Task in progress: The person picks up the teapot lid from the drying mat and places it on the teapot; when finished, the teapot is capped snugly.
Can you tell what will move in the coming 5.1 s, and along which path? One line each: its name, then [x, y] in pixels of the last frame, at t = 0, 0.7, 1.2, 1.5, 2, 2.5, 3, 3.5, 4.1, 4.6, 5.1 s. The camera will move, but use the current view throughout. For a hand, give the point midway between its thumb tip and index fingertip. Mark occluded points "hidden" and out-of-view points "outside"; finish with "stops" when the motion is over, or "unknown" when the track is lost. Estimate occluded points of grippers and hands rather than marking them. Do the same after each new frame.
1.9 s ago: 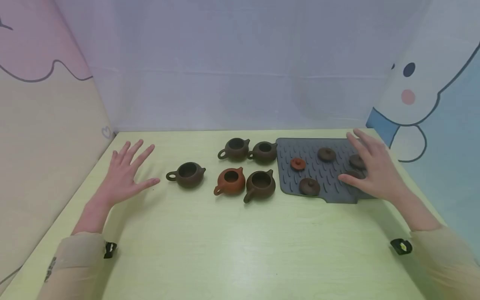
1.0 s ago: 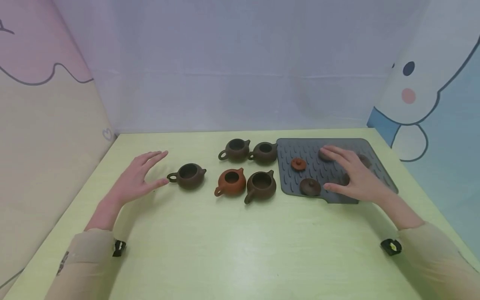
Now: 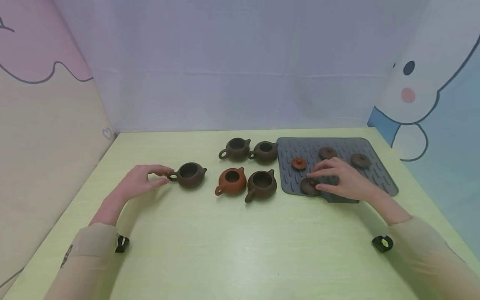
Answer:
dark brown teapot lid: [311, 187] [311, 186] [310, 186] [309, 186] [305, 178] [291, 175] [268, 174] [243, 171] [217, 169] [200, 171] [188, 166]
right hand: [313, 183] [312, 184] [311, 183] [310, 182] [307, 174] [292, 172] [270, 171] [245, 169] [219, 166] [201, 167] [187, 163]

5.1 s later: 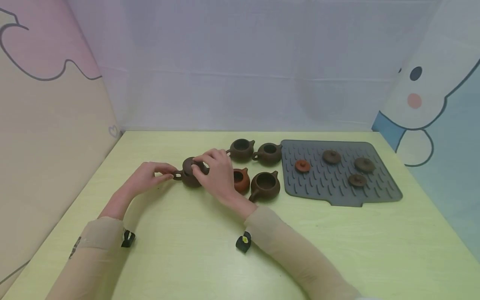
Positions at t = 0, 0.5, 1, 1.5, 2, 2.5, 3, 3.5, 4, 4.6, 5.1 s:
left hand: [174, 174] [174, 174] [174, 174] [174, 175] [173, 172] [172, 170] [180, 174] [196, 178] [209, 181] [218, 187] [220, 191]
right hand: [192, 162] [190, 163] [188, 165] [189, 165] [193, 164] [206, 164] [227, 166] [253, 165] [279, 158] [298, 157] [302, 162]

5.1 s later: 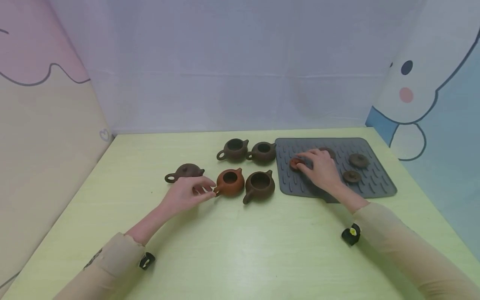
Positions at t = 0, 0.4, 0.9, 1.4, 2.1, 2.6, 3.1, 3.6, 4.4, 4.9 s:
small red-orange teapot lid: [297, 164] [297, 164] [296, 164] [293, 162] [283, 160] [268, 160] [250, 163] [235, 166] [228, 173] [229, 176]
right hand: [297, 160] [297, 161] [296, 161] [294, 160] [282, 158] [268, 158] [249, 161] [235, 164] [226, 170] [226, 173]

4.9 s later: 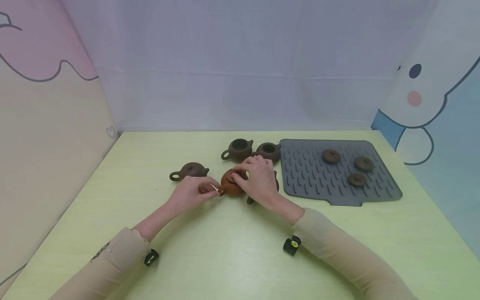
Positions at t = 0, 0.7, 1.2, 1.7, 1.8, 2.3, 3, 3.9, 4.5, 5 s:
left hand: [217, 193] [218, 193] [216, 191] [218, 185] [220, 185] [232, 190] [244, 197] [248, 201] stops
right hand: [231, 173] [231, 174] [234, 172] [244, 165] [247, 164] [263, 158] [292, 149] [326, 145] [333, 149] [333, 151]

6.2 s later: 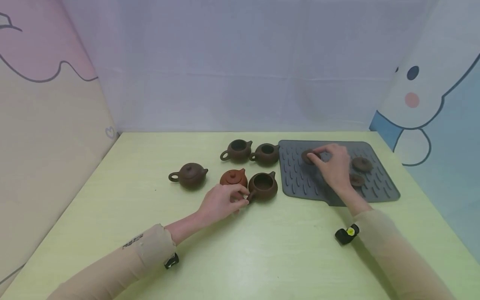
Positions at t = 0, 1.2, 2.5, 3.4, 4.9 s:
dark brown teapot lid: [311, 157] [276, 169] [261, 181] stops
left hand: [248, 200] [249, 200] [249, 199] [237, 162] [224, 154]
right hand: [311, 153] [275, 166] [262, 179] stops

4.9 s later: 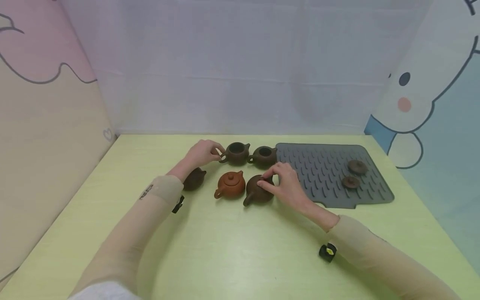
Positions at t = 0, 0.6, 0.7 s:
right hand: [259, 182] [273, 178] [278, 177]

